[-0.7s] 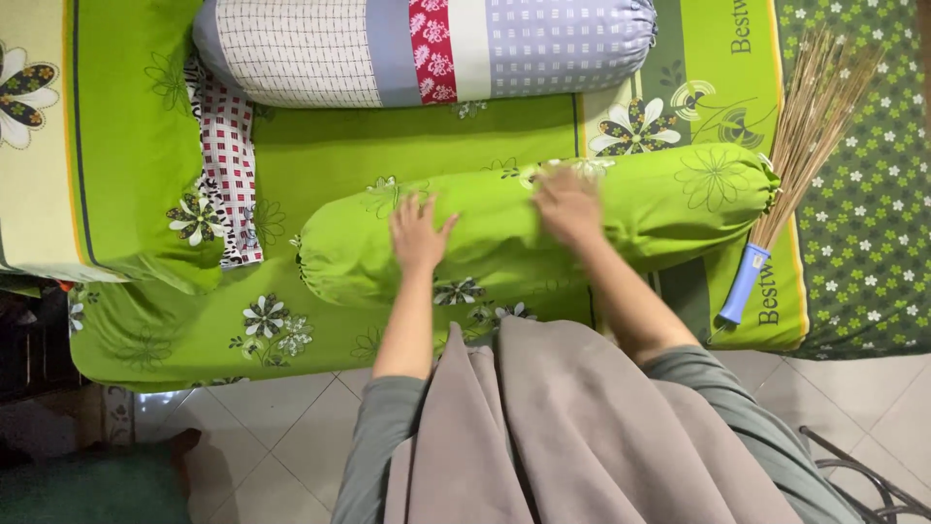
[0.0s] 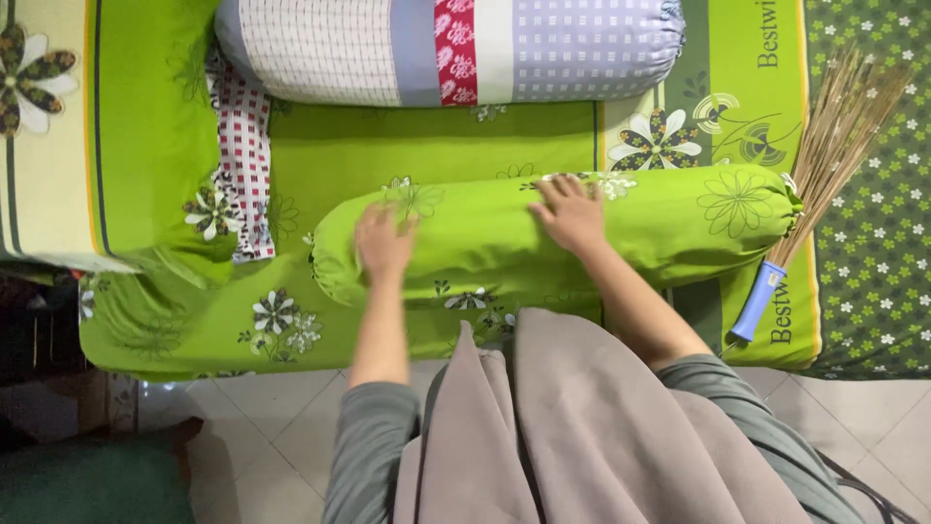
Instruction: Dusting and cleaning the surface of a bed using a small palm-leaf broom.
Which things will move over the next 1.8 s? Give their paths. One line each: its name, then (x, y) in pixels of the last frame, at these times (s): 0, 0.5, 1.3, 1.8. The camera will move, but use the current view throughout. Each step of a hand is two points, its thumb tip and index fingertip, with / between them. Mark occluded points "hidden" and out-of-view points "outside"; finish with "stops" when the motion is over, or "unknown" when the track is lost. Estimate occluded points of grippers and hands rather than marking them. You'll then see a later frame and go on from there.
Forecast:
green floral bolster pillow: (553, 233) (552, 232) (573, 256) (591, 206)
left hand: (418, 219)/(395, 204) (562, 195)/(547, 170) (475, 257)/(458, 260) (445, 235)/(443, 237)
right hand: (531, 205)/(537, 179) (597, 205)/(600, 182) (663, 207)/(676, 214) (746, 166)/(738, 188)

